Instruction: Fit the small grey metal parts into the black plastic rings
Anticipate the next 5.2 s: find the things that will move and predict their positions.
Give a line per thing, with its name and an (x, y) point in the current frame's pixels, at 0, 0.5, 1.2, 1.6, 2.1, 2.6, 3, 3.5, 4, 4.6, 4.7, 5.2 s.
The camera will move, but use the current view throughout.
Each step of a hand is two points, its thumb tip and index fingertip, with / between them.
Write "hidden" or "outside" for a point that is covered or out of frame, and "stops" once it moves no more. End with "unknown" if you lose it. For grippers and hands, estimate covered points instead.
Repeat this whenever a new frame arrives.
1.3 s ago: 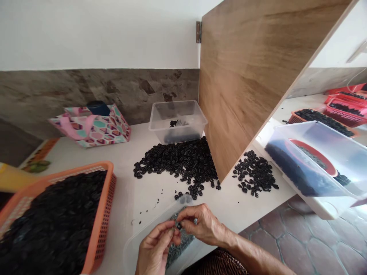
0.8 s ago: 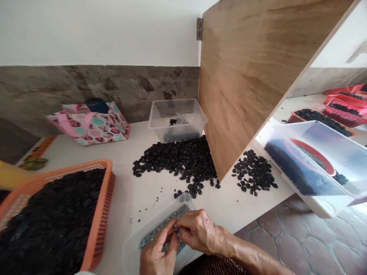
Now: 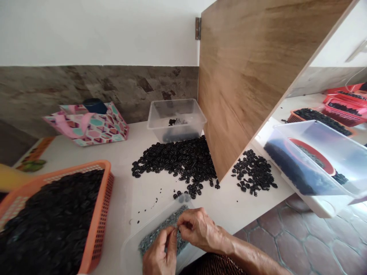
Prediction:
small black plastic ring: (178, 228) (174, 229) (177, 227) (176, 229) (177, 228) (176, 224) (180, 214) (189, 208) (190, 201) (180, 208) (179, 209) (175, 215)
round black plastic disc: hidden hidden hidden hidden hidden hidden hidden hidden hidden (167, 216) (167, 220) (166, 227)
left hand: (173, 233)/(175, 232) (172, 228)/(173, 228) (172, 229)/(173, 229) (171, 229)/(174, 231) (173, 229)/(175, 229) (174, 223)/(176, 226) (163, 213)/(170, 215) (171, 166)/(168, 164) (167, 160)/(166, 160) (168, 221)/(165, 209) (168, 225)/(166, 213) (173, 228)/(175, 220)
right hand: (185, 227)/(176, 233) (179, 232)/(170, 241) (178, 228)/(175, 229) (175, 230)/(174, 233) (178, 227)/(171, 234) (172, 225)/(176, 230) (179, 212)/(180, 215) (188, 208)/(189, 211) (189, 200)/(191, 204) (180, 205)/(179, 208) (180, 207)/(178, 211) (176, 215)/(175, 217)

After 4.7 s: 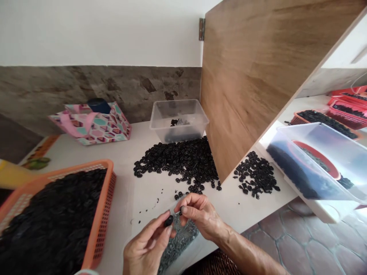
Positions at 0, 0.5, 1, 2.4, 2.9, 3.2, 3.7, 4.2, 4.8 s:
small black plastic ring: (181, 211) (177, 216) (179, 215) (176, 227) (174, 231) hidden hidden hidden hidden
round black plastic disc: (169, 221) (168, 228) (168, 225) (168, 232) (170, 233) (170, 233) (173, 236) (174, 232) (176, 233)
left hand: (170, 226)/(168, 214) (175, 229)/(176, 221) (171, 227)/(169, 219) (172, 238)/(168, 221) (173, 237)/(169, 223) (173, 237)/(170, 222) (175, 240)/(173, 224) (172, 236)/(173, 222) (177, 235)/(180, 232)
right hand: (182, 209)/(180, 212) (179, 216)/(177, 219) (178, 214)/(180, 215) (173, 225)/(182, 234) (170, 229)/(179, 235) (171, 231)/(179, 237) (173, 235)/(184, 241) (177, 234)/(179, 242) (182, 234)/(182, 245)

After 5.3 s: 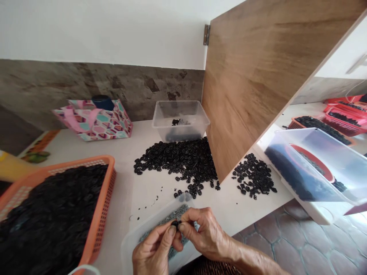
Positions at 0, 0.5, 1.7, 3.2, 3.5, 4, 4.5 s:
left hand: (177, 226)/(177, 224) (178, 223)/(180, 221) (180, 222)/(179, 224) (177, 228)/(174, 215) (179, 230)/(174, 216) (178, 230)/(173, 219) (177, 231)/(176, 227)

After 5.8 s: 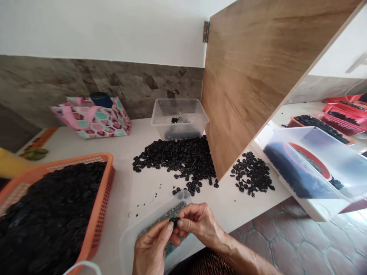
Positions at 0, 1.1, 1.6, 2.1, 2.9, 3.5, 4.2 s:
round black plastic disc: (174, 222) (176, 228) (175, 228) (175, 228) (174, 224) (177, 232) (180, 232)
left hand: (176, 223)/(177, 224) (174, 235)/(174, 219) (173, 236)/(173, 219) (173, 233)/(174, 218) (174, 223)/(177, 220) (178, 229)/(182, 224) (179, 228)/(187, 222)

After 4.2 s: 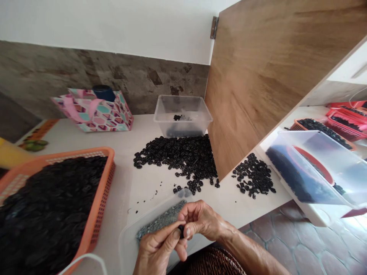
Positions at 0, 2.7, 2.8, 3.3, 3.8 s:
left hand: (181, 227)/(188, 222) (157, 235)/(169, 223) (161, 237)/(171, 225) (164, 235)/(175, 226) (69, 245)/(83, 228)
right hand: (184, 237)/(180, 226) (184, 175)/(184, 178) (186, 174)/(185, 177) (190, 182)/(190, 187) (185, 207)/(192, 214)

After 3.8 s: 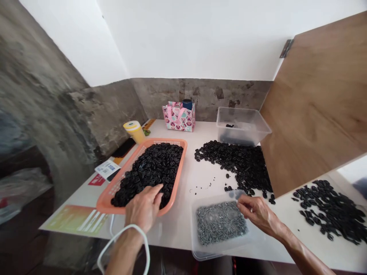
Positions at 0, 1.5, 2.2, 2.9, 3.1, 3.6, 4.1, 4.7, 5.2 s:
small black plastic ring: hidden hidden hidden (242, 221) (245, 218) (242, 215) (238, 214) (242, 213) (243, 213)
left hand: (162, 194)/(167, 188) (152, 193)/(150, 187) (169, 202)/(173, 194) unknown
right hand: (239, 204)/(245, 215) (240, 213)/(235, 215) (241, 214)/(234, 212) (250, 227)/(239, 226) (251, 223)/(241, 220) (248, 219)/(238, 217) (243, 220)/(233, 214) (241, 211)/(240, 214) (245, 211)/(242, 219)

